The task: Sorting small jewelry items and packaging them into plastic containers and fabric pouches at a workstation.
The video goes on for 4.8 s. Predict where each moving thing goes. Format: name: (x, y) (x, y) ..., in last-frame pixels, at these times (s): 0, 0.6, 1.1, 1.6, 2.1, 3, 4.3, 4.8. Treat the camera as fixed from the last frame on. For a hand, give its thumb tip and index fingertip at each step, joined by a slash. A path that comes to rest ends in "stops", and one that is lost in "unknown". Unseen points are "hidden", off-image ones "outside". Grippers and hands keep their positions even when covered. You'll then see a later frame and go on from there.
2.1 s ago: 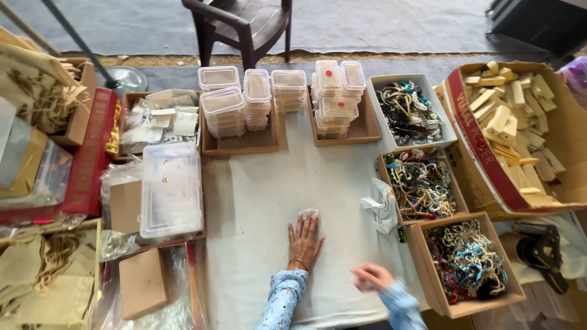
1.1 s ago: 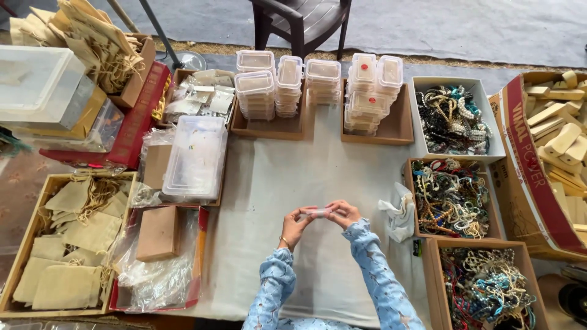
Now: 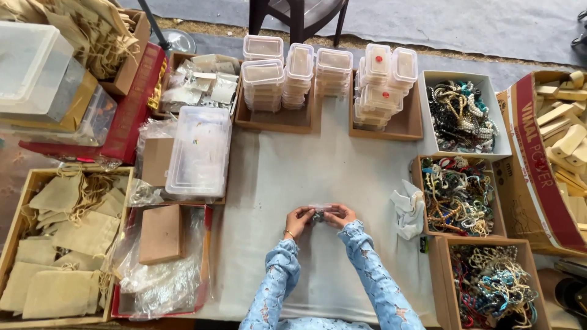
left hand: (313, 211)/(314, 209) (318, 212)/(318, 207) (318, 211)/(314, 199) (322, 212)/(321, 204) (323, 209)/(321, 203) (296, 270)/(287, 244) (55, 296)/(59, 293) (96, 200)/(84, 198)
right hand: (327, 213)/(328, 206) (335, 215)/(330, 209) (330, 215)/(332, 207) (334, 209)/(334, 209) (332, 214)/(334, 213) (317, 228)/(321, 205) (317, 230)/(343, 206) (318, 236)/(336, 215)

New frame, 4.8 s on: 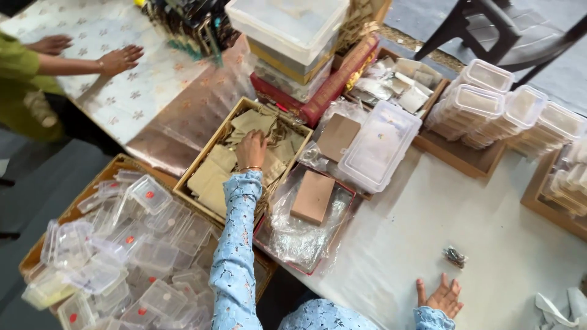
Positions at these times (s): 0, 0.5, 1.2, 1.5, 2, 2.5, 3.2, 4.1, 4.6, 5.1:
small clear plastic packet of dark jewelry: (454, 257) (454, 257) (454, 257) (454, 257) (454, 257) (454, 257) (454, 257) (454, 257) (454, 257) (431, 259)
beige fabric drawstring pouch: hidden (254, 126) (425, 288) (432, 285) (441, 279) (440, 283) (438, 296) (438, 288) (415, 262) (408, 259)
left hand: (267, 140)/(260, 134) (258, 130)/(253, 130) (426, 288)/(422, 286) (436, 293)/(434, 274) (436, 283)/(438, 261) (448, 288)/(455, 279) (441, 317)/(468, 282) (442, 300)/(453, 273) (420, 274)/(423, 244) (413, 272)/(414, 239)
right hand: (416, 281)/(447, 273) (415, 283)/(443, 275) (428, 284)/(429, 275) (430, 289)/(438, 287) (444, 297)/(445, 284) (427, 296)/(435, 298) (439, 300)/(437, 292) (448, 295)/(447, 285) (475, 274)/(482, 262) (433, 263)/(431, 249)

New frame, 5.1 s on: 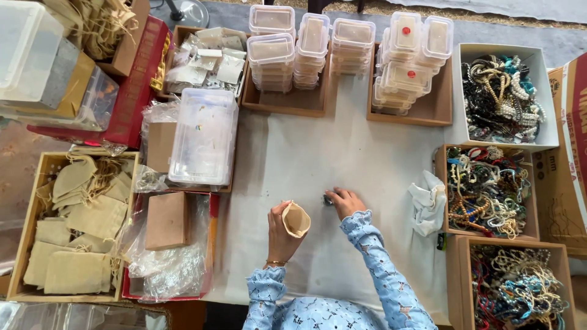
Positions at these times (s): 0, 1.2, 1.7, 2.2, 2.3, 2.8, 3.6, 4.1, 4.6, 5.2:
small clear plastic packet of dark jewelry: (330, 199) (346, 208) (332, 212) (336, 210) (336, 209) hidden hidden hidden hidden hidden
beige fabric drawstring pouch: (294, 220) (309, 222) (314, 220) (317, 219) (317, 218) (321, 209) (315, 202) (322, 204) stops
left hand: (307, 227)/(289, 201) (318, 230)/(300, 204) (331, 228)/(317, 203) (340, 230)/(322, 202) (338, 228)/(322, 201) (334, 233)/(316, 195) (313, 202)/(316, 196) (321, 206)/(322, 200) (321, 205)/(322, 201) (325, 207)/(327, 203)
right hand: (334, 201)/(327, 190) (342, 215)/(346, 204) (333, 220)/(338, 211) (335, 217)/(339, 209) (334, 216)/(338, 207) (340, 213)/(341, 205) (338, 214)/(339, 204) (335, 214)/(341, 202) (335, 222)/(340, 210) (332, 226)/(335, 212)

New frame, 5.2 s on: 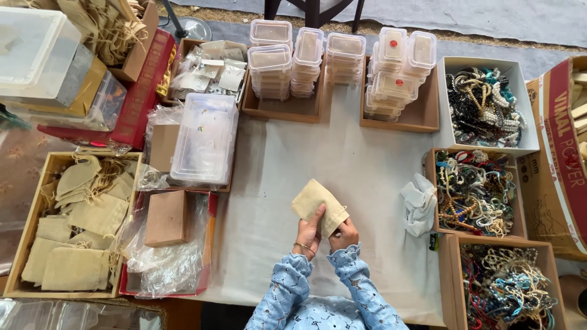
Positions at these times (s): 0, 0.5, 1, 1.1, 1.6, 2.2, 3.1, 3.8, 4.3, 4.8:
beige fabric drawstring pouch: (319, 207) (319, 206) (317, 206) (316, 207) (318, 209) (322, 211) (331, 213) (339, 211) (326, 214) (333, 207)
left hand: (321, 207)/(323, 204) (321, 205)/(324, 204) (319, 205)/(322, 204) (317, 205)/(320, 204) (317, 211)/(326, 209) (315, 214)/(321, 210) (322, 219)/(325, 214) (323, 227)/(308, 202) (331, 225)/(328, 218) (327, 220)/(328, 215)
right hand: (329, 226)/(331, 212) (323, 228)/(328, 214) (327, 231)/(326, 217) (327, 232)/(326, 217) (320, 224)/(327, 219) (332, 223)/(337, 221) (340, 219)/(341, 213) (341, 219)/(342, 213) (337, 217)/(350, 191) (343, 217)/(343, 213)

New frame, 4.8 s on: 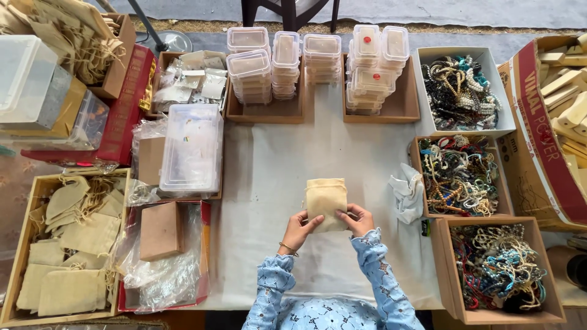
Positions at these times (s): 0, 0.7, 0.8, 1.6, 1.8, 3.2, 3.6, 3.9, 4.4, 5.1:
beige fabric drawstring pouch: (327, 204) (332, 208) (334, 211) (327, 209) (327, 212) (328, 224) (327, 223) (330, 227) (336, 222) (331, 224)
left hand: (321, 218)/(322, 213) (325, 225)/(325, 212) (330, 235)/(327, 212) (324, 220)/(318, 214) (325, 221)/(318, 215) (315, 221)/(321, 220) (311, 224)/(319, 215) (327, 237)/(323, 211) (329, 233)/(330, 217) (327, 226)/(329, 217)

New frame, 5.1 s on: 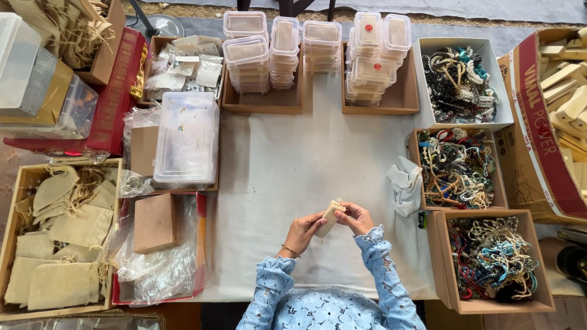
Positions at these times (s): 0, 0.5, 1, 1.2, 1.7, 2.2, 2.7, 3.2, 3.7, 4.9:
beige fabric drawstring pouch: (329, 218) (331, 221) (335, 223) (335, 225) (320, 208) (315, 200) (274, 187) (253, 180) hidden (252, 183)
left hand: (325, 220)/(328, 211) (327, 221)/(329, 214) (332, 231)/(323, 206) (332, 234)/(332, 214) (322, 221)/(316, 196) (317, 213)/(309, 189) (275, 194)/(271, 175) (250, 188)/(254, 170) (264, 176)/(257, 159) (321, 228)/(304, 199)
right hand: (337, 212)/(336, 205) (336, 210)/(336, 205) (340, 208)/(339, 204) (339, 210)/(338, 207) (339, 205)/(336, 198) (322, 216)/(324, 205) (325, 227)/(325, 220) (330, 223)/(327, 220) stops

